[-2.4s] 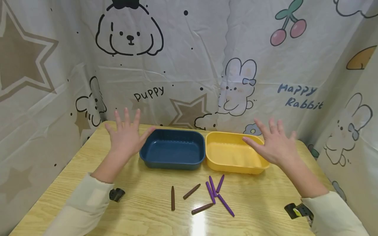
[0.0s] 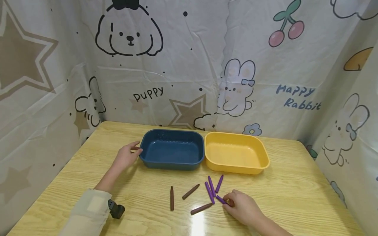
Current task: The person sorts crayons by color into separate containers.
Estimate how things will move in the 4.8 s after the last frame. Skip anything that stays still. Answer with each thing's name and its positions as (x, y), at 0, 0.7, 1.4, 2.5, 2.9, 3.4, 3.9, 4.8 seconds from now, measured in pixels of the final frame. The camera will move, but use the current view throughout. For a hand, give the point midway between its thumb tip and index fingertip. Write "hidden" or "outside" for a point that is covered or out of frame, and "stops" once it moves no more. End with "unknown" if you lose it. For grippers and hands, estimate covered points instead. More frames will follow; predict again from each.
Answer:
purple crayon: (223, 201) (224, 195) (214, 175) (194, 155) (189, 150) (185, 150) (182, 152) (182, 153)
right hand: (221, 201) (222, 194) (212, 176) (193, 156) (189, 151) (184, 152) (182, 152) (185, 149)

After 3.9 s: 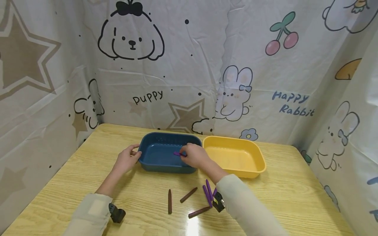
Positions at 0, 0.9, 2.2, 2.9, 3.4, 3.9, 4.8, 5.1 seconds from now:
purple crayon: (215, 191) (215, 191) (215, 191) (215, 191) (215, 191) (215, 191) (218, 186) (220, 183)
right hand: (181, 155) (184, 152) (198, 159) (211, 171) (218, 178) (220, 181) (216, 182) (217, 183)

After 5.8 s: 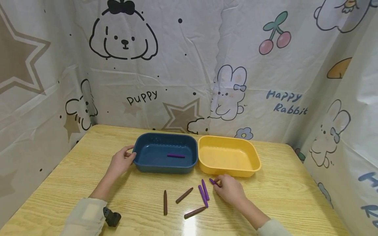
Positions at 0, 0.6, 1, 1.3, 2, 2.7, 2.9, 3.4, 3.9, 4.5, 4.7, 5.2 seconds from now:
purple crayon: (215, 184) (216, 179) (214, 175) (212, 169) (200, 162) (191, 157) (188, 156) (183, 156) (178, 154) (176, 154) (174, 163) (174, 163)
right hand: (213, 183) (214, 179) (212, 175) (210, 170) (199, 163) (189, 158) (186, 157) (181, 157) (177, 155) (175, 154) (175, 152) (181, 150)

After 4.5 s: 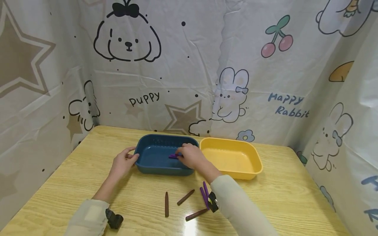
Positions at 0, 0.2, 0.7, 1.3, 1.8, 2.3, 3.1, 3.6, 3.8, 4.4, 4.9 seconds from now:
purple crayon: (178, 155) (176, 164) stops
right hand: (177, 155) (177, 153) (183, 152) (191, 159) (199, 168) (205, 177) (205, 187) (205, 188) (206, 188) stops

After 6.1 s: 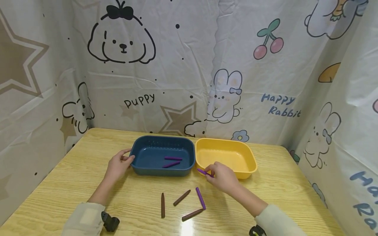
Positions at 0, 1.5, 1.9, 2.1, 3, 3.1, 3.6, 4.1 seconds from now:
purple crayon: (205, 173) (199, 163) (195, 161) (191, 159) (181, 155) (180, 155) (176, 154) (178, 166)
right hand: (205, 174) (199, 165) (194, 161) (192, 160) (182, 156) (181, 156) (177, 155) (178, 153)

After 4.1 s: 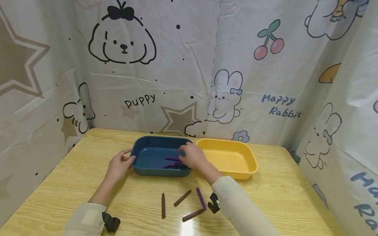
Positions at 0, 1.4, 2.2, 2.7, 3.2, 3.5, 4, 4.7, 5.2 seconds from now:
purple crayon: (201, 199) (201, 199) (201, 199) (201, 199) (201, 198) (201, 198) (202, 195) (203, 189) (201, 175)
right hand: (179, 154) (190, 161) (196, 176) (198, 187) (198, 191) (198, 193) (202, 195) (203, 188) (200, 174)

